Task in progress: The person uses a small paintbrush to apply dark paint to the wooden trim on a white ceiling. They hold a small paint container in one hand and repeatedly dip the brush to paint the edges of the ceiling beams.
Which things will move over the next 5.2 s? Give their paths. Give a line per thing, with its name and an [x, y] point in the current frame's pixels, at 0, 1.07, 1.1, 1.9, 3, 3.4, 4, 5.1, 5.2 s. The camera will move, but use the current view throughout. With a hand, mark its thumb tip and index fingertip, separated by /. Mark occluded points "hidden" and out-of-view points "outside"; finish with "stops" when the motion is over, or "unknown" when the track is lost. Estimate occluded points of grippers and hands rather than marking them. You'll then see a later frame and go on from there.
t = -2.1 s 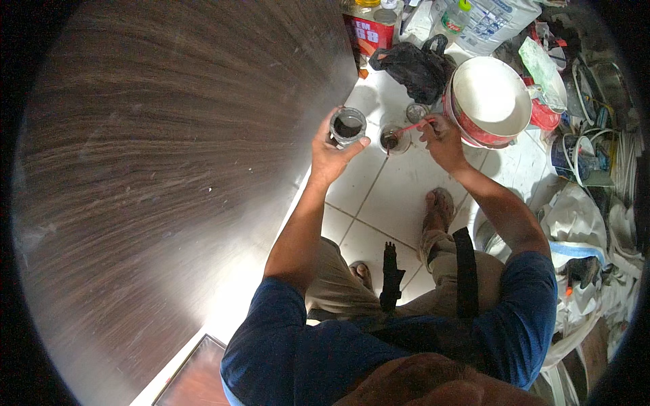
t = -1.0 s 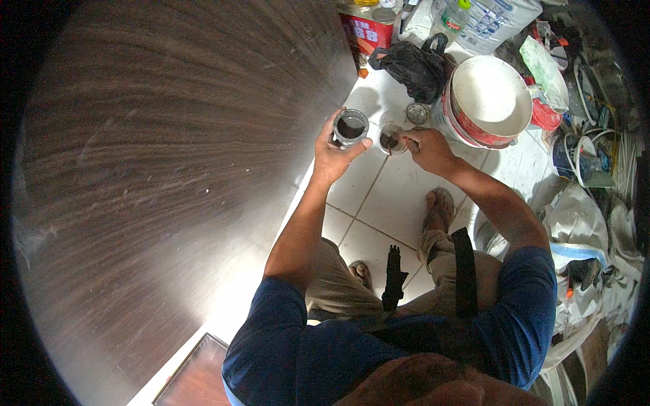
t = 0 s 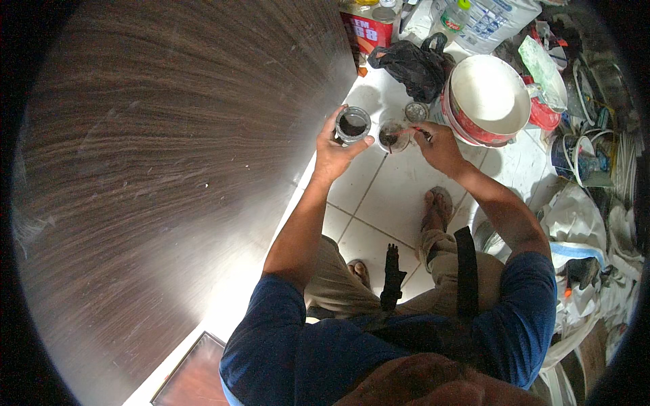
small open paint can: [352, 125] [356, 126] [357, 127] [358, 126] [340, 127] [275, 300] hidden outside outside
thin red-handled paintbrush: [408, 130] [406, 136] [406, 136] [398, 139] [417, 131] [541, 106] hidden [200, 361] [195, 364]
left hand: [369, 139]/[347, 108] [373, 139]/[354, 110] [374, 140]/[356, 112] [373, 137]/[364, 120] [365, 139]/[332, 111] [358, 361]/[212, 202] unknown
right hand: [414, 134]/[410, 128] [419, 132]/[417, 139] [419, 132]/[416, 138] [418, 131]/[412, 133] [446, 132]/[438, 131] [594, 125]/[569, 115] unknown

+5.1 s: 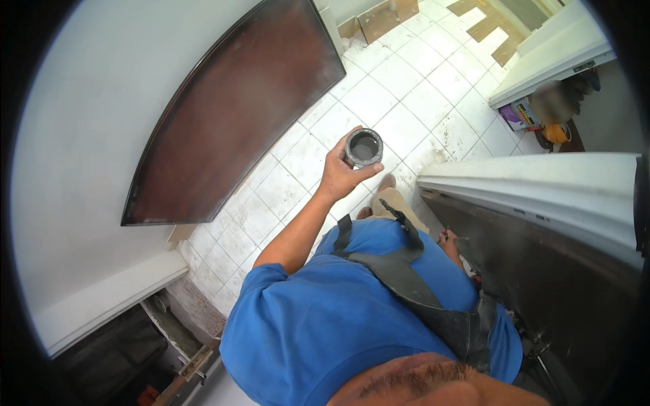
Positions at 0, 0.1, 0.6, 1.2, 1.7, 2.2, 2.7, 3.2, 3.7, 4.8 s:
small open paint can: [364, 148] [358, 127] [341, 28] outside outside outside outside outside outside outside
thin red-handled paintbrush: [450, 236] [439, 214] [447, 93] [468, 53] [473, 100] [503, 58] [515, 21] outside outside hidden
left hand: [382, 168]/[364, 132] [375, 144]/[359, 114] [357, 36]/[342, 21] outside outside outside outside outside outside outside
right hand: [441, 234]/[443, 234] [436, 212]/[437, 212] [448, 89]/[448, 94] [476, 53]/[471, 58] [479, 98]/[473, 100] [508, 58]/[505, 61] [519, 53]/[517, 56] [523, 8]/[521, 9] outside unknown

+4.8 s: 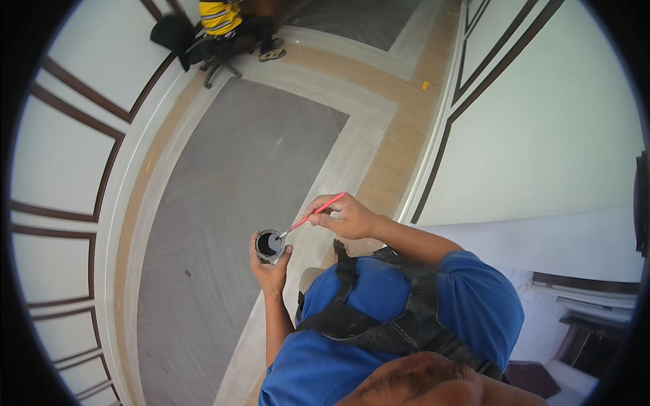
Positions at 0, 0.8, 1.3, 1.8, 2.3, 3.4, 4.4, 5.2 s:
small open paint can: [270, 246] [303, 75] [329, 23] outside outside outside outside [460, 1]
thin red-handled paintbrush: [312, 214] [341, 57] [362, 8] outside outside outside outside outside
left hand: [290, 249]/[259, 234] [309, 84]/[306, 64] [336, 31]/[335, 18] outside outside outside outside outside/[464, 4]
right hand: [313, 221]/[309, 219] [339, 59]/[337, 58] [363, 9]/[362, 10] outside outside outside outside outside

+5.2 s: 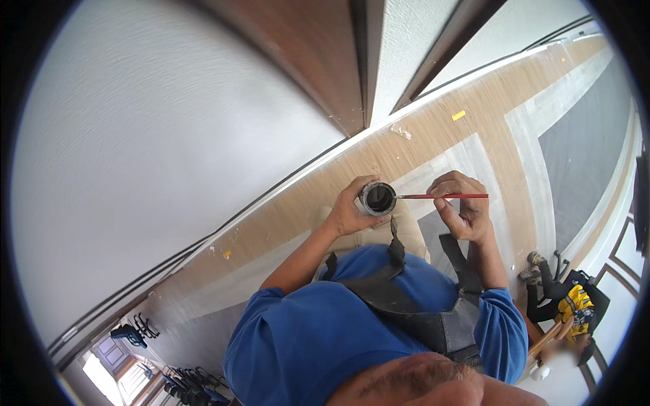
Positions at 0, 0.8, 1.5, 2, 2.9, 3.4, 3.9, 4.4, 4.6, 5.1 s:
small open paint can: [377, 199] [370, 169] [368, 175] [359, 175] [359, 170] [361, 164] [357, 160] stops
thin red-handled paintbrush: [441, 197] [399, 170] [394, 180] [375, 183] [389, 174] [391, 157] [390, 162] [386, 163] [390, 161] [390, 155]
left hand: [386, 220]/[378, 178] [378, 183]/[371, 158] [376, 185]/[364, 163] [369, 182]/[352, 165] [369, 178]/[352, 160] [371, 173]/[354, 153] [368, 169]/[349, 150] stops
right hand: [438, 202]/[436, 197] [398, 172]/[397, 170] [391, 179]/[391, 178] [374, 185]/[371, 181] [389, 174]/[389, 170] [402, 154]/[396, 154] [394, 164]/[391, 158] [388, 164]/[385, 160] [391, 161]/[388, 158] [401, 154]/[396, 151]

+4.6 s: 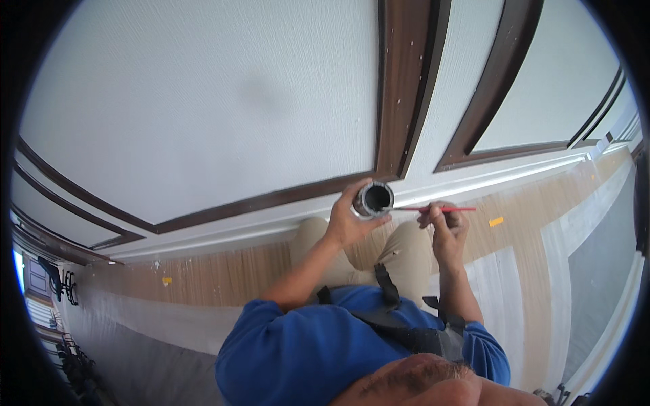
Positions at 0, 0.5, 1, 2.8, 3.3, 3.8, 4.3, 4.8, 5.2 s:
small open paint can: [374, 200] [377, 201] [372, 203] [358, 232] [348, 228] stops
thin red-handled paintbrush: [431, 209] [432, 204] [426, 194] [468, 20] [474, 16] [474, 7] stops
left hand: [387, 219]/[368, 180] [391, 221]/[373, 181] [381, 221]/[380, 193] [360, 258]/[361, 220] [354, 254]/[352, 215] [350, 254]/[350, 217] unknown
right hand: [434, 209]/[429, 206] [450, 203]/[442, 201] [446, 192]/[434, 194] [475, 31]/[479, 23] [477, 25]/[480, 15] [478, 18]/[482, 11] [477, 16]/[481, 9] stops

